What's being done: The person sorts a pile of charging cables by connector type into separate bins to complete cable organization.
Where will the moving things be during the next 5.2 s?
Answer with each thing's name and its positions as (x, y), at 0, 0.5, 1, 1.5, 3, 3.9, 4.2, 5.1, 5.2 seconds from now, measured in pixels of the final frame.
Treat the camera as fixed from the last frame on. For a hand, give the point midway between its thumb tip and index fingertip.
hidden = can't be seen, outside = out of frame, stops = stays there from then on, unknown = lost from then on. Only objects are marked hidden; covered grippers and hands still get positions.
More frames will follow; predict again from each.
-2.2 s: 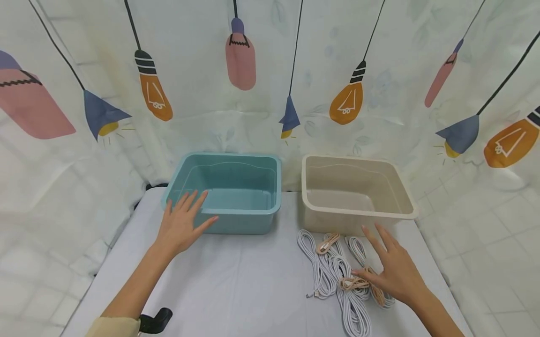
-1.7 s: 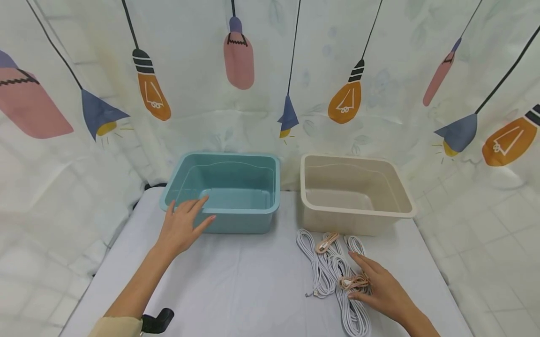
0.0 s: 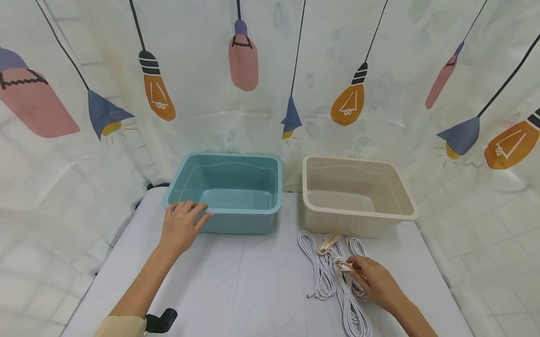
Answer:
small pink-and-white coiled cable: (346, 267) (341, 247) (330, 225) (317, 207) (281, 172) (262, 163) (258, 159) (260, 202) (260, 202)
right hand: (342, 271) (336, 252) (324, 230) (312, 212) (273, 175) (253, 164) (249, 161) (260, 164) (263, 166)

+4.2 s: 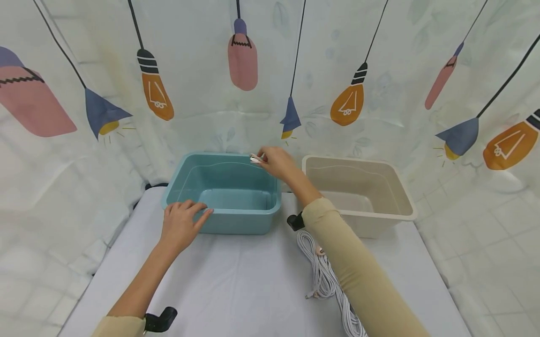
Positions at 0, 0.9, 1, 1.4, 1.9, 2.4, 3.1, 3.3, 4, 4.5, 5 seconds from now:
small pink-and-white coiled cable: (257, 159) (259, 202) stops
right hand: (248, 161) (259, 164) (262, 166) (273, 173) (283, 186) (295, 208) (309, 235) (312, 242) (314, 250) stops

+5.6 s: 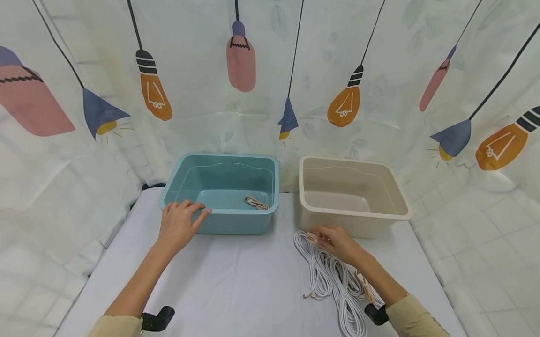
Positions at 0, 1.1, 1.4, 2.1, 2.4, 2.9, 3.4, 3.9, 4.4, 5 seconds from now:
small peach coiled cable: (315, 238) (304, 213) (298, 201) (282, 179) (274, 173) (259, 165) (252, 158) hidden hidden hidden
right hand: (306, 240) (294, 214) (287, 203) (272, 179) (264, 173) (248, 164) (241, 155) (253, 159) (269, 172) (287, 192)

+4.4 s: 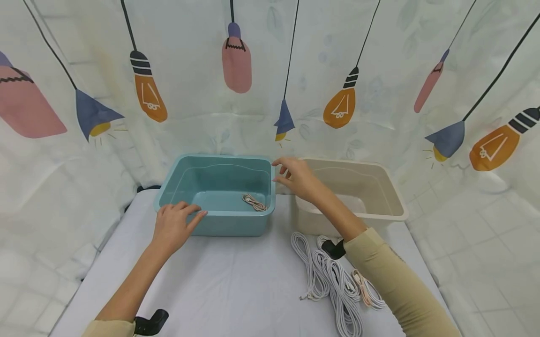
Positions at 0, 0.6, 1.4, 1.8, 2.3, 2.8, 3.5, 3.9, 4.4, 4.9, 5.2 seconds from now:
small peach coiled cable with white plugs: (362, 287) (362, 287) (362, 287) (362, 287) (362, 287) (362, 288) (363, 285) (363, 277) (358, 265) (348, 254) (343, 248)
right hand: (265, 173) (283, 194) (314, 229) (329, 246) (344, 266) (350, 279) (352, 282) (352, 274) (346, 262) (336, 251) (330, 244)

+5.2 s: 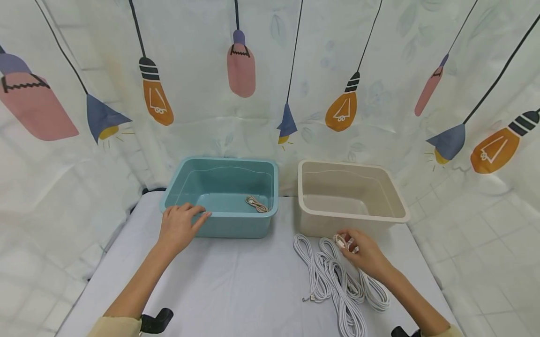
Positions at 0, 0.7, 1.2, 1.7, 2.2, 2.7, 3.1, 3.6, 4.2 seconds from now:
small peach coiled cable with white plugs: (344, 244) (328, 225) (317, 210) (302, 196) (288, 182) (278, 171) (265, 164) (258, 159) (229, 205)
right hand: (333, 245) (318, 226) (306, 211) (290, 197) (276, 183) (266, 171) (251, 163) (244, 158) (249, 153)

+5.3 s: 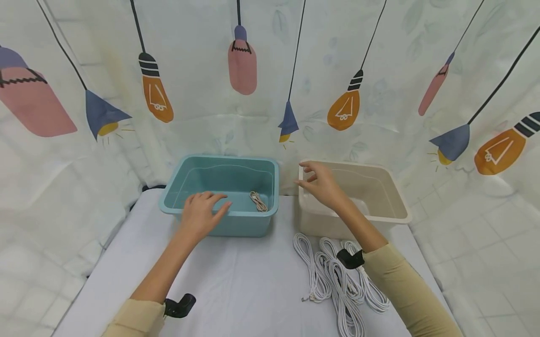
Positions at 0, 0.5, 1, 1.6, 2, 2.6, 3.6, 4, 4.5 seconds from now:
long white coiled cable: (366, 278) (366, 278) (366, 278) (366, 278) (366, 278) (363, 278) (367, 273) (368, 269) (371, 265)
left hand: (218, 202) (234, 199) (252, 199) (275, 202) (291, 206) (307, 211) (313, 216) stops
right hand: (290, 174) (307, 193) (325, 218) (346, 239) (353, 254) (353, 267) (358, 271) (362, 268) (368, 264)

